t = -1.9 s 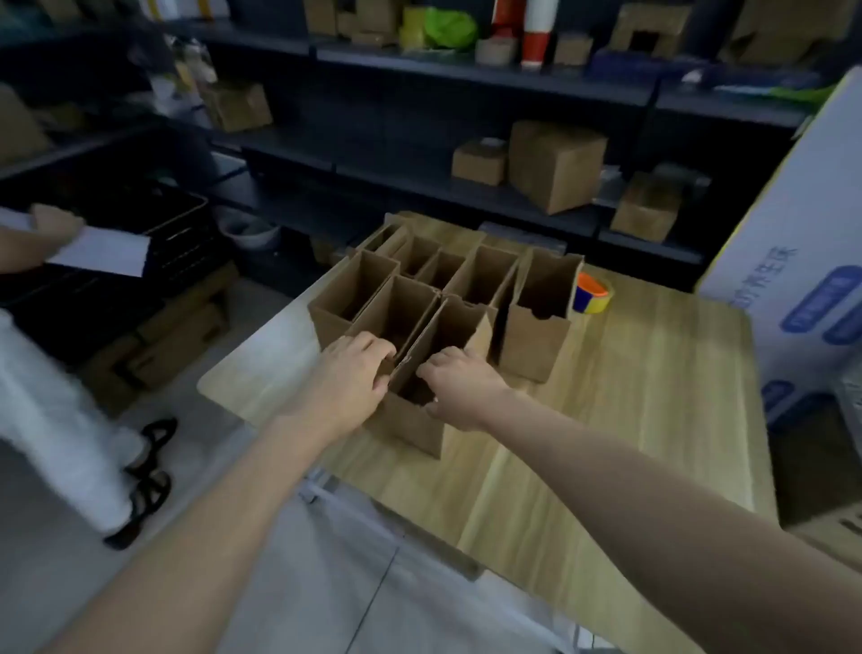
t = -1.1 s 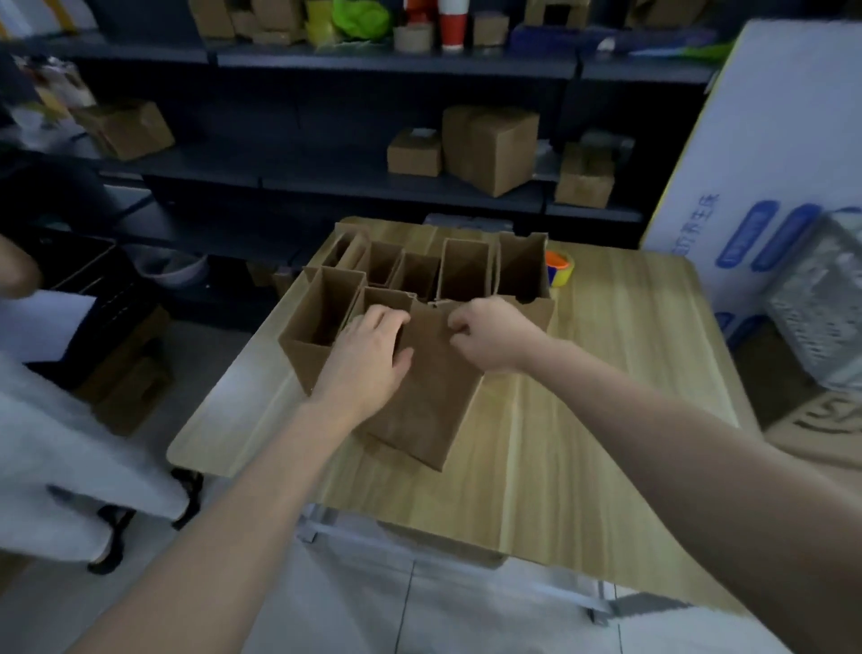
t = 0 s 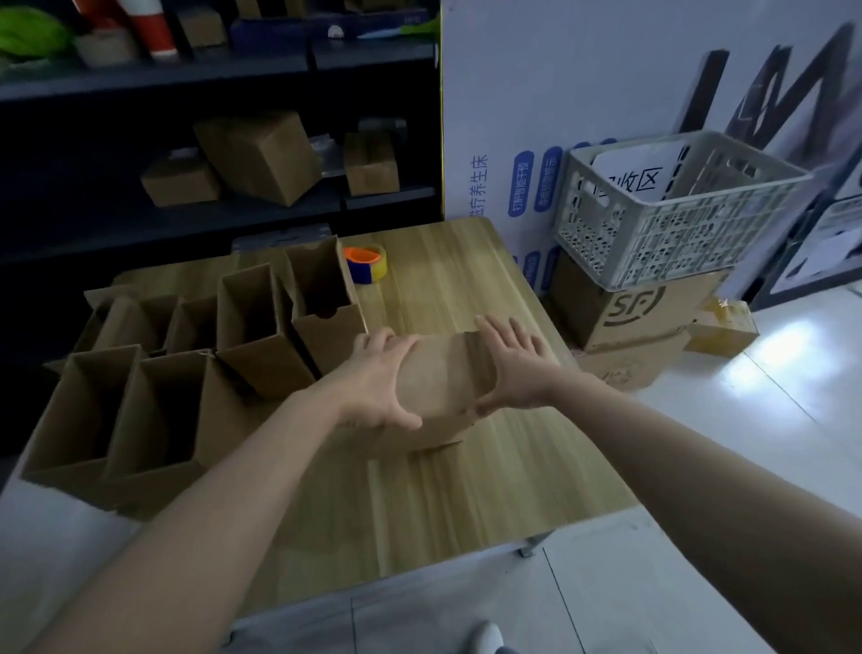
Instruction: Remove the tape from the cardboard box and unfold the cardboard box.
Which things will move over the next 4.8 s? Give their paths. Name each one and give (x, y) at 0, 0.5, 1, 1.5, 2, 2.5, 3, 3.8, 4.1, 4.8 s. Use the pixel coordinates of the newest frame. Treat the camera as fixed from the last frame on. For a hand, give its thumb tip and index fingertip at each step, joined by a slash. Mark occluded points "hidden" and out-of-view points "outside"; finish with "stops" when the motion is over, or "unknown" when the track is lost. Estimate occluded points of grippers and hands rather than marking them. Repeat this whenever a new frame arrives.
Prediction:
brown cardboard box: (434, 394) (416, 407) (415, 402) (397, 439) (412, 392) (400, 371) (439, 403) (449, 417) stops
left hand: (424, 421)/(423, 332) (393, 390)/(391, 360) (393, 396)/(387, 332) (376, 381)/(379, 341) (370, 330)/(363, 363) (348, 360)/(368, 392) (415, 399)/(411, 337) (424, 379)/(427, 373) stops
right hand: (464, 415)/(477, 312) (433, 415)/(428, 325) (425, 403)/(442, 325) (429, 387)/(441, 392) (384, 351)/(409, 326) (426, 406)/(395, 298) (412, 407)/(417, 318) (442, 428)/(454, 341) stops

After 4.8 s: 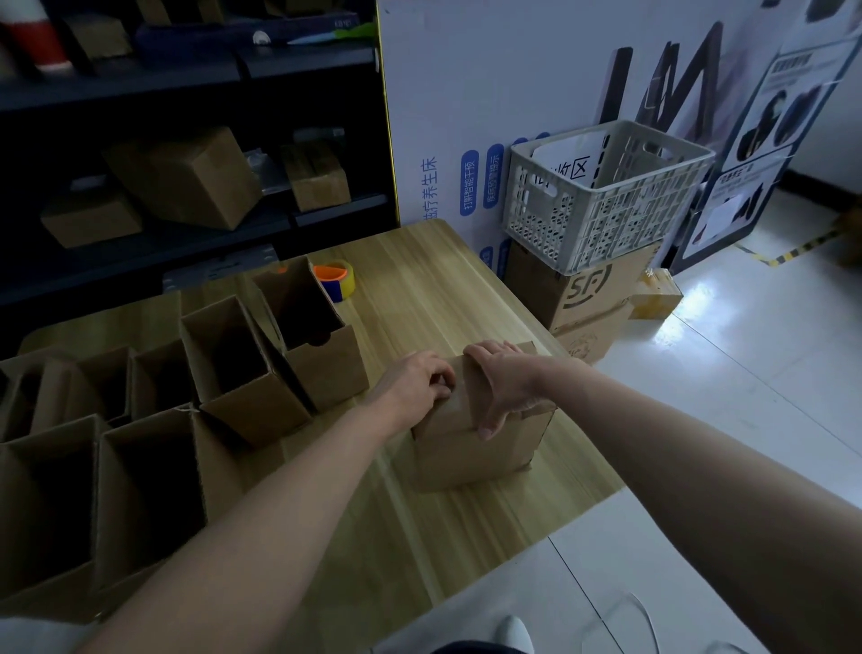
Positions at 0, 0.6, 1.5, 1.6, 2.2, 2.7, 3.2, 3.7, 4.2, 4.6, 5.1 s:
brown cardboard box: (480, 422) (478, 423) (473, 404) (458, 397) (395, 408) (403, 408) (415, 408) (428, 400) (448, 390) (500, 352) (483, 355)
strip of clear tape: hidden hidden (405, 388) (397, 369) (430, 362) (406, 360) (381, 381) (361, 395) (357, 387) (333, 434) (388, 476)
left hand: (449, 384)/(456, 385) (453, 375)/(457, 379) (404, 384)/(383, 353) (388, 364)/(370, 338) (434, 350)/(427, 363) (400, 360)/(397, 364) (375, 386)/(374, 378) (344, 395)/(341, 398) (323, 393)/(304, 381) (275, 421)/(272, 417) (364, 463)/(365, 464)
right hand: (476, 435)/(462, 346) (477, 437)/(460, 347) (433, 430)/(402, 331) (430, 411)/(398, 310) (461, 421)/(462, 333) (451, 424)/(429, 339) (418, 439)/(398, 341) (430, 429)/(412, 345) (460, 415)/(439, 331) (521, 386)/(511, 298) (506, 392)/(490, 307)

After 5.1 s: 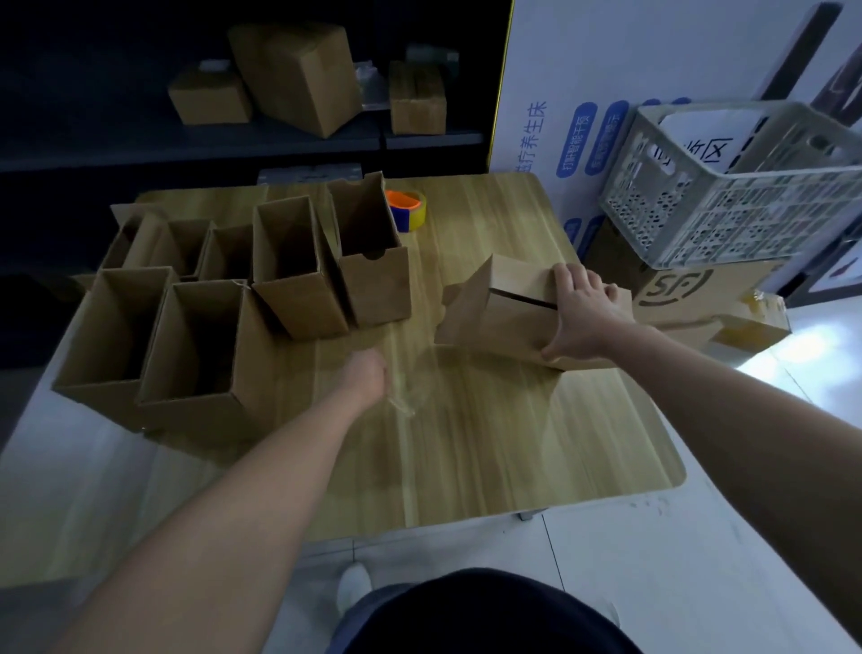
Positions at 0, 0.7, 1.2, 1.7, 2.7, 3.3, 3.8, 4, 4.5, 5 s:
brown cardboard box: (525, 314) (505, 325) (507, 319) (491, 317) (472, 317) (476, 344) (492, 323) (488, 324) (507, 298) (512, 289)
strip of clear tape: (400, 402) (423, 411) (413, 400) (401, 382) (375, 384) (376, 396) stops
left hand: (380, 383)/(382, 384) (407, 417)/(419, 350) (384, 387)/(386, 356) (375, 369)/(390, 376) (379, 346)/(388, 334) (443, 334)/(427, 308) (448, 330)/(437, 290) (462, 315)/(430, 294) (442, 276)/(444, 280) (447, 261)/(446, 265)
right hand: (537, 358)/(549, 267) (514, 369)/(515, 273) (512, 362)/(527, 272) (496, 360)/(524, 272) (477, 364)/(509, 278) (494, 356)/(531, 311) (527, 300)/(544, 323) (520, 293)/(540, 312) (543, 288)/(598, 272) (587, 306)/(576, 295)

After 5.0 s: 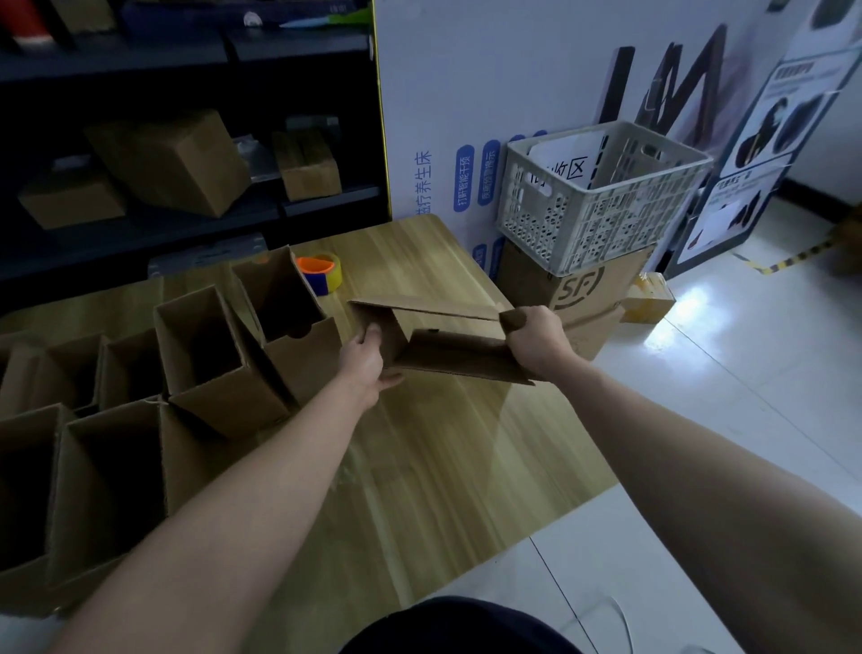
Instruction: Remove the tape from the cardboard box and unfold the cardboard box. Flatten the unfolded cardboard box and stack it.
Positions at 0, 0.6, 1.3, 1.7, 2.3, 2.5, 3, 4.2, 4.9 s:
brown cardboard box: (447, 340) (452, 361) (490, 408) (482, 419) (459, 362) (459, 358) (429, 359) stops
brown cardboard box: (124, 492) (124, 492) (124, 492) (124, 492) (124, 492) (124, 492) (124, 492) (204, 423) (383, 431)
left hand: (378, 324)/(377, 325) (408, 359)/(394, 346) (455, 431)/(404, 388) (457, 454)/(428, 397) (421, 387)/(407, 363) (399, 371)/(395, 355) (215, 368)/(227, 350) (135, 387)/(131, 350) (359, 461)/(336, 376)
right hand: (516, 336)/(503, 326) (496, 381)/(486, 365) (526, 392)/(536, 376) (499, 431)/(500, 379) (474, 371)/(477, 334) (471, 353)/(469, 328) (259, 383)/(244, 365) (236, 375)/(223, 389) (433, 352)/(441, 355)

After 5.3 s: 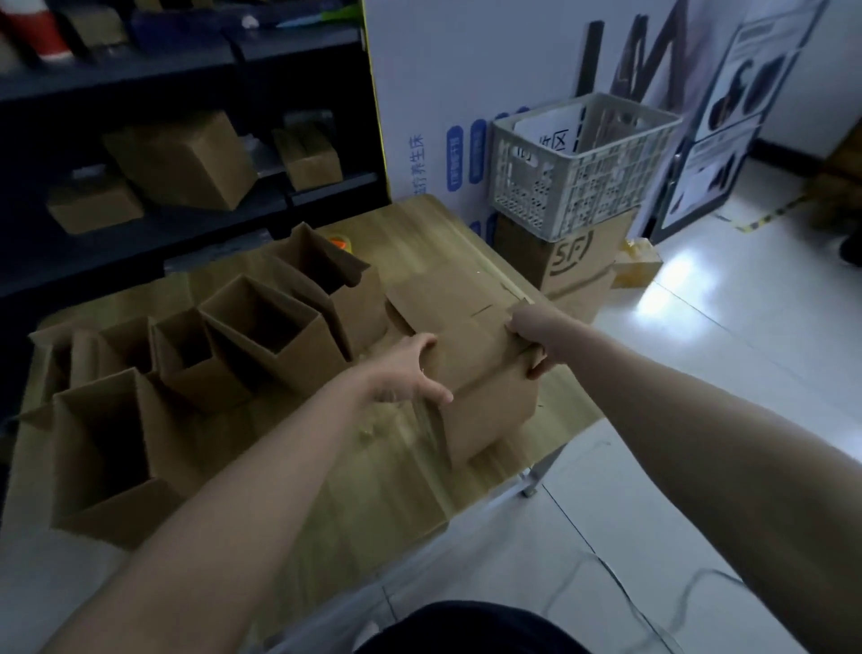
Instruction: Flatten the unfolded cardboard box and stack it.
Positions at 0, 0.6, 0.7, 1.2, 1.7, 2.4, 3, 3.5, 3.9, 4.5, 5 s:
brown cardboard box: (478, 384) (484, 402) (483, 402) (484, 401) (484, 405) (484, 406) (481, 405) (481, 406) (482, 397) (494, 376) (468, 384)
strip of clear tape: hidden hidden hidden (446, 376) (450, 379) (454, 373) (453, 375) (457, 384) (453, 377) (445, 345) (444, 344)
left hand: (455, 400)/(435, 338) (445, 380)/(452, 353) (447, 373)/(446, 355) (442, 371)/(438, 377) (453, 368)/(450, 363) (448, 362)/(448, 366) (444, 362)/(439, 359) (455, 370)/(454, 365) (440, 357)/(439, 358) (423, 356)/(418, 341) (433, 355)/(424, 351)
right hand: (514, 326)/(519, 327) (481, 424)/(483, 334) (478, 425)/(482, 334) (475, 429)/(481, 340) (472, 428)/(481, 337) (472, 426)/(482, 337) (472, 427)/(481, 338) (473, 428)/(479, 336) (480, 421)/(488, 332) (498, 396)/(523, 320) (491, 407)/(514, 339)

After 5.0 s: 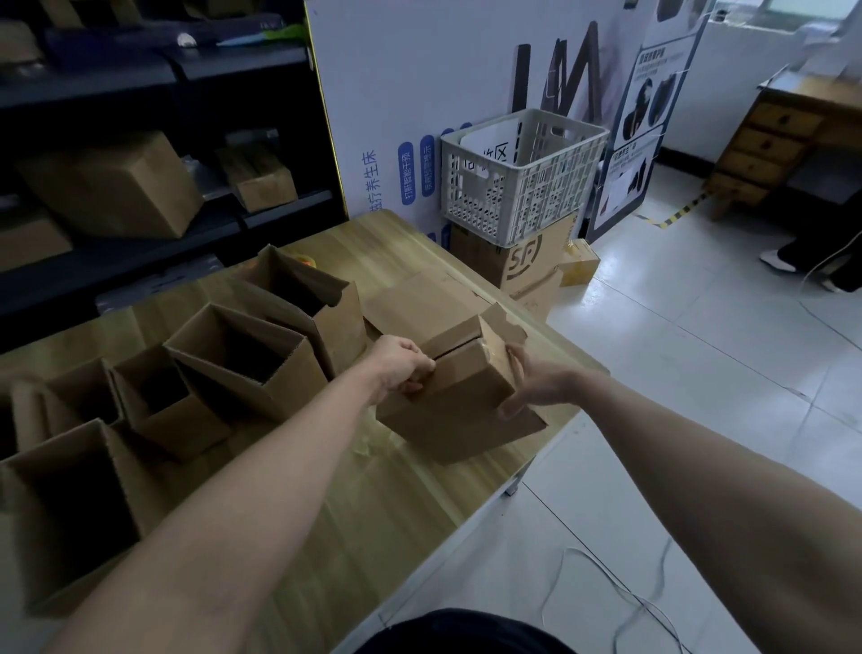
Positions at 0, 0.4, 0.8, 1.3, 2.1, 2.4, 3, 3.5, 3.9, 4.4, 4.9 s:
brown cardboard box: (461, 391) (449, 384) (470, 372) (477, 349) (472, 320) (463, 320) (432, 335) (382, 352) (300, 438) (279, 477) (258, 464)
strip of clear tape: (447, 353) (450, 358) (401, 338) (359, 349) (396, 439) (392, 444) (385, 454) (372, 453) stops
left hand: (433, 366)/(425, 362) (448, 362)/(439, 355) (375, 341)/(373, 340) (301, 362)/(303, 357) (368, 437)/(378, 428) (399, 451)/(398, 446) (375, 440)/(376, 420) (300, 314)/(320, 332) (286, 413)/(273, 422) (227, 451)/(224, 454) (207, 468)/(175, 459)
right hand: (492, 410)/(502, 341) (460, 412)/(449, 320) (486, 392)/(478, 310) (504, 376)/(489, 294) (503, 348)/(498, 273) (493, 352)/(491, 275) (466, 365)/(455, 287) (422, 373)/(383, 288) (363, 438)/(279, 372) (285, 408)/(299, 379) (262, 427)/(281, 394)

